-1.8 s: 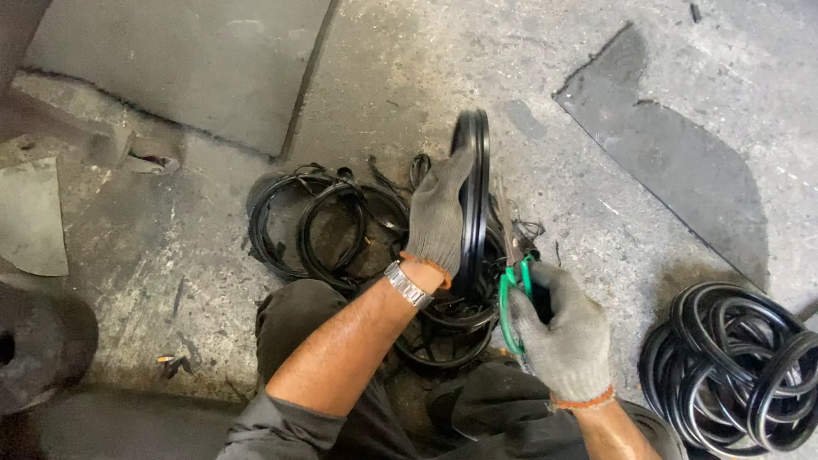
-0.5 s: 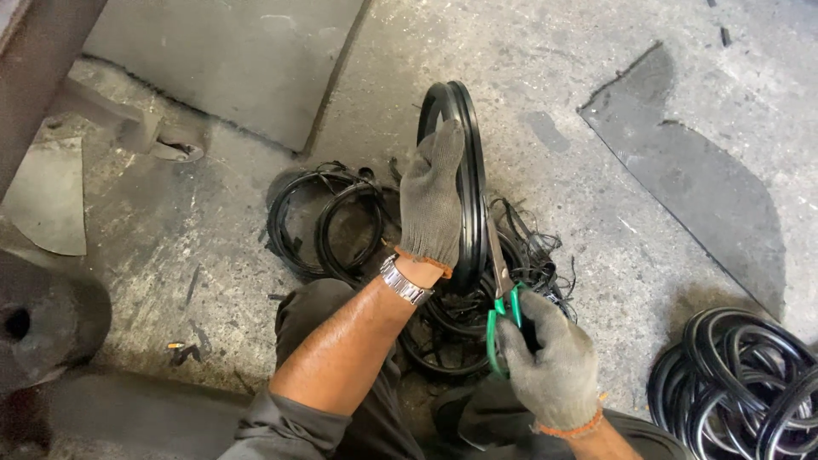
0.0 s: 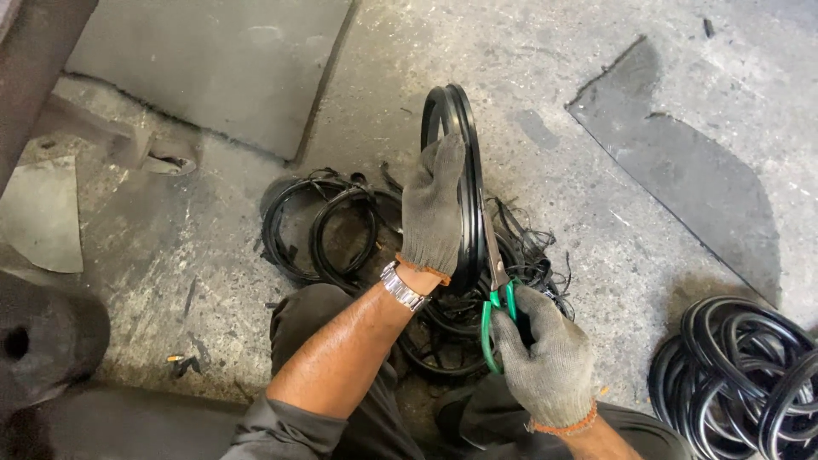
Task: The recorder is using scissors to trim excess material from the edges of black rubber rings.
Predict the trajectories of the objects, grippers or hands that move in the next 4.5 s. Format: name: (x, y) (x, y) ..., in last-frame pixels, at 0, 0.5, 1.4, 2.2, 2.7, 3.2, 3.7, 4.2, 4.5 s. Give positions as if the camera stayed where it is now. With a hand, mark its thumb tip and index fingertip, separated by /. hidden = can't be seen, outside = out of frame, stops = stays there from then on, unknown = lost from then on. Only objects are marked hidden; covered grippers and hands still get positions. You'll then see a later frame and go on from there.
black rubber ring: (452, 189) (499, 213) (442, 187) (474, 201) (498, 214) (484, 206) (434, 186) (480, 203) (506, 209)
green-handled scissors: (500, 285) (554, 263) (487, 283) (520, 276) (550, 268) (534, 275) (485, 284) (526, 272) (546, 265)
left hand: (454, 145)/(471, 161) (516, 202)/(515, 225) (425, 127)/(434, 127) (488, 175)/(497, 169) (513, 209)/(512, 190) (483, 161)/(499, 155) (428, 124)/(442, 127) (498, 173)/(501, 174) (517, 201)/(519, 199)
right hand: (496, 317)/(516, 292) (558, 283)/(563, 276) (486, 320)/(504, 293) (516, 302)/(532, 288) (547, 290)/(564, 282) (535, 303)/(546, 288) (483, 316)/(501, 294) (526, 295)/(541, 285) (549, 284)/(561, 280)

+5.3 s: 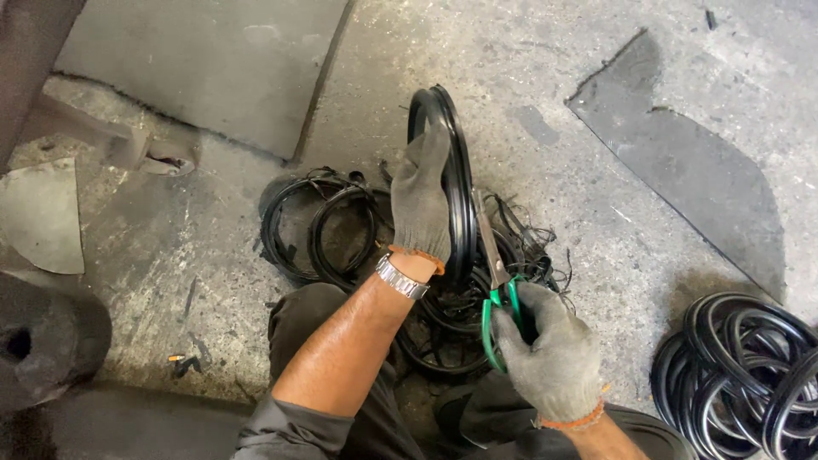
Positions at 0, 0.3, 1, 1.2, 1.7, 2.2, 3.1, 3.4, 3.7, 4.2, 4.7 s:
black rubber ring: (442, 187) (443, 183) (460, 188) (475, 201) (494, 221) (434, 189) (453, 187) (474, 196) (501, 205) (488, 221) (433, 181)
green-handled scissors: (500, 280) (499, 277) (505, 274) (527, 262) (555, 262) (494, 281) (499, 275) (523, 265) (562, 253) (573, 254) (498, 276)
left hand: (439, 131)/(449, 136) (442, 134)/(454, 151) (465, 152)/(471, 148) (503, 183)/(511, 192) (496, 176)/(500, 174) (435, 135)/(452, 138) (458, 156)/(473, 154) (497, 179)/(503, 176) (529, 224)/(519, 204) (486, 176)/(495, 177) (428, 143)/(437, 126)
right hand: (497, 314)/(520, 289) (493, 313)/(515, 288) (499, 306)/(520, 287) (528, 289)/(539, 279) (555, 281)/(563, 276) (496, 315)/(511, 297) (493, 308)/(516, 287) (516, 291)/(537, 281) (562, 274)/(575, 268) (552, 271)/(581, 270) (490, 302)/(502, 286)

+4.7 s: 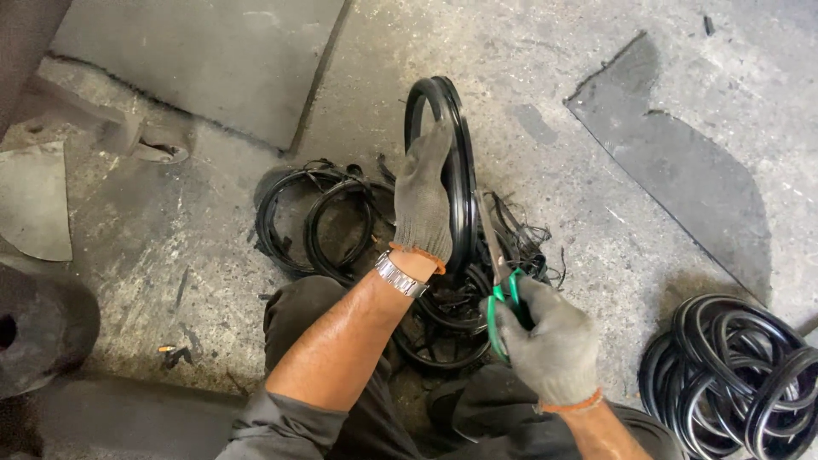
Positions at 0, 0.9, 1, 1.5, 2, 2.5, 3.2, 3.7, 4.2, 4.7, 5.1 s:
black rubber ring: (440, 179) (464, 190) (473, 195) (513, 221) (472, 188) (453, 181) (480, 196) (518, 208) (479, 200) (443, 183) (466, 195)
green-handled scissors: (502, 276) (516, 272) (526, 268) (566, 263) (525, 276) (508, 278) (530, 268) (565, 257) (537, 269) (494, 279) (515, 271)
left hand: (436, 140)/(445, 123) (483, 161)/(491, 165) (497, 174)/(503, 180) (507, 185)/(518, 185) (480, 152)/(491, 140) (464, 144)/(474, 132) (501, 171)/(505, 158) (525, 218)/(524, 221) (490, 161)/(495, 166) (433, 129)/(430, 126) (475, 157)/(484, 151)
right hand: (494, 303)/(506, 287) (504, 297)/(521, 289) (515, 289)/(533, 287) (554, 273)/(572, 279) (523, 301)/(532, 289) (498, 306)/(514, 295) (523, 290)/(532, 285) (562, 274)/(570, 277) (536, 295)/(542, 290) (489, 308)/(506, 294) (508, 296)/(522, 288)

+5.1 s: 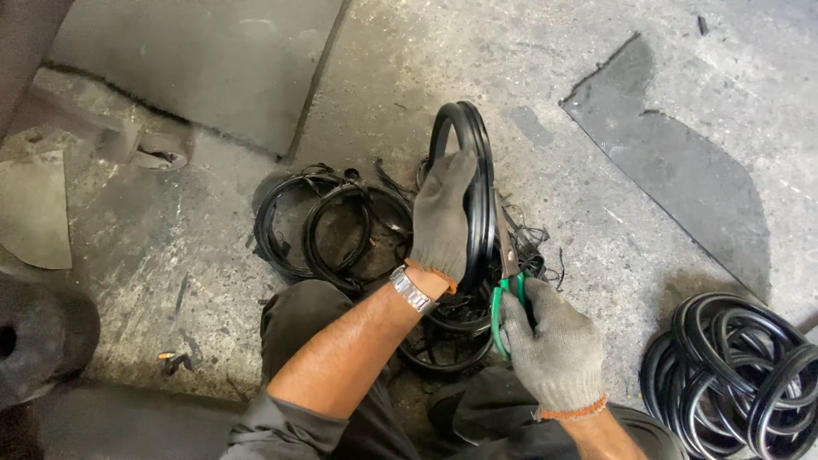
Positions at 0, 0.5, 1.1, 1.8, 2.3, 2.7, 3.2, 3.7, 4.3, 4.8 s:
black rubber ring: (460, 198) (480, 208) (432, 183) (464, 192) (469, 196) (496, 214) (493, 226) (433, 186) (467, 196) (505, 210)
green-handled scissors: (510, 272) (540, 269) (488, 282) (506, 274) (511, 273) (552, 257) (549, 265) (491, 281) (519, 270) (561, 261)
left hand: (468, 160)/(477, 154) (477, 159)/(484, 155) (429, 133)/(439, 126) (475, 163)/(481, 156) (486, 176)/(486, 158) (526, 219)/(522, 200) (495, 179)/(503, 175) (427, 134)/(429, 124) (488, 169)/(500, 168) (499, 210)/(511, 196)
right hand: (504, 298)/(517, 290) (539, 288)/(552, 282) (480, 311)/(499, 298) (499, 300)/(513, 292) (506, 295)/(519, 291) (550, 277)/(554, 278) (551, 283)/(554, 278) (490, 308)/(501, 293) (514, 293)/(525, 286) (555, 277)/(566, 273)

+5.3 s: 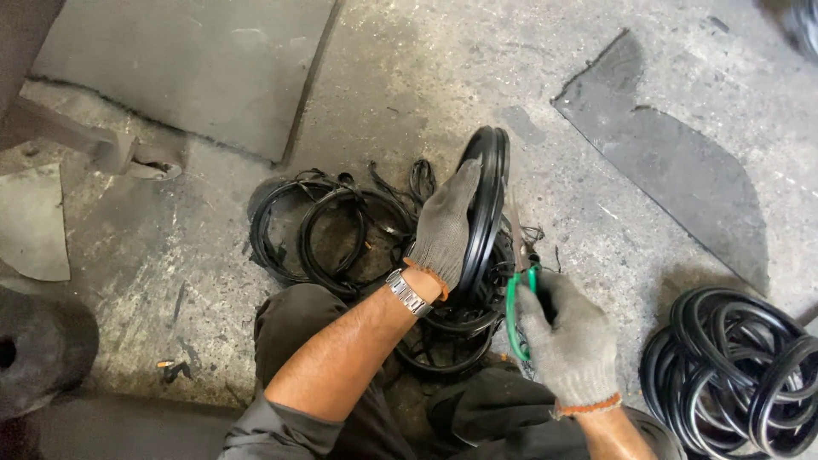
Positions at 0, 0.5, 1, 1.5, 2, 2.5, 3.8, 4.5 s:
black rubber ring: (474, 215) (433, 178) (455, 195) (499, 219) (490, 225) (454, 196) (455, 188) (477, 207)
green-handled scissors: (521, 268) (488, 277) (499, 273) (588, 241) (557, 250) (525, 273) (520, 276) (585, 247)
left hand: (474, 170)/(476, 165) (425, 141)/(438, 145) (456, 158)/(464, 165) (500, 214)/(506, 206) (475, 177)/(509, 199) (442, 154)/(478, 157) (467, 170)/(480, 162) (485, 185)/(491, 173)
right hand: (522, 290)/(534, 279) (483, 307)/(497, 293) (494, 299)/(508, 288) (579, 256)/(588, 255) (555, 271)/(562, 260) (519, 299)/(538, 283) (507, 305)/(541, 297) (575, 266)/(593, 262)

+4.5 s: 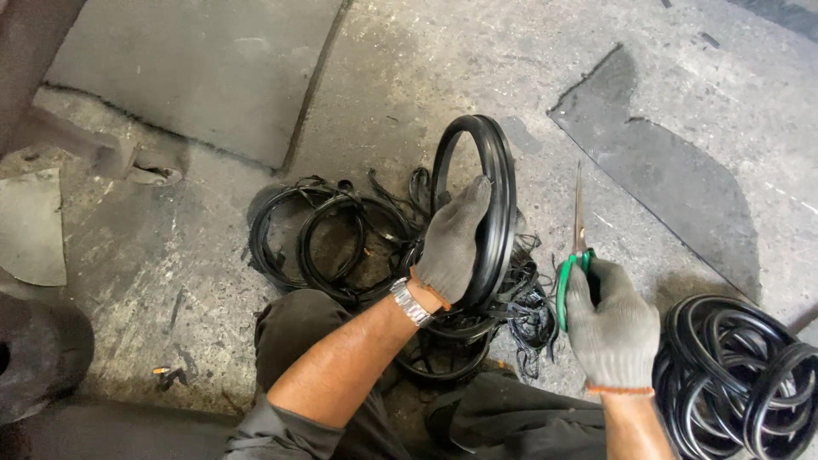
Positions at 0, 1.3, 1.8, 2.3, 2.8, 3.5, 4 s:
black rubber ring: (473, 212) (424, 181) (394, 164) (394, 164) (394, 164) (402, 170) (462, 280)
green-handled scissors: (579, 250) (514, 281) (451, 331) (438, 320) (427, 312) (431, 355) (431, 355)
left hand: (480, 189)/(486, 178) (441, 246)/(421, 243) (383, 204)/(378, 219) (364, 213)/(358, 221) (378, 197)/(366, 197) (392, 141)/(382, 154) (416, 262)/(413, 238)
right hand: (570, 269)/(587, 265) (512, 279)/(532, 291) (459, 333)/(466, 333) (435, 310)/(447, 311) (435, 299)/(441, 305) (463, 272)/(471, 269) (568, 294)/(557, 284)

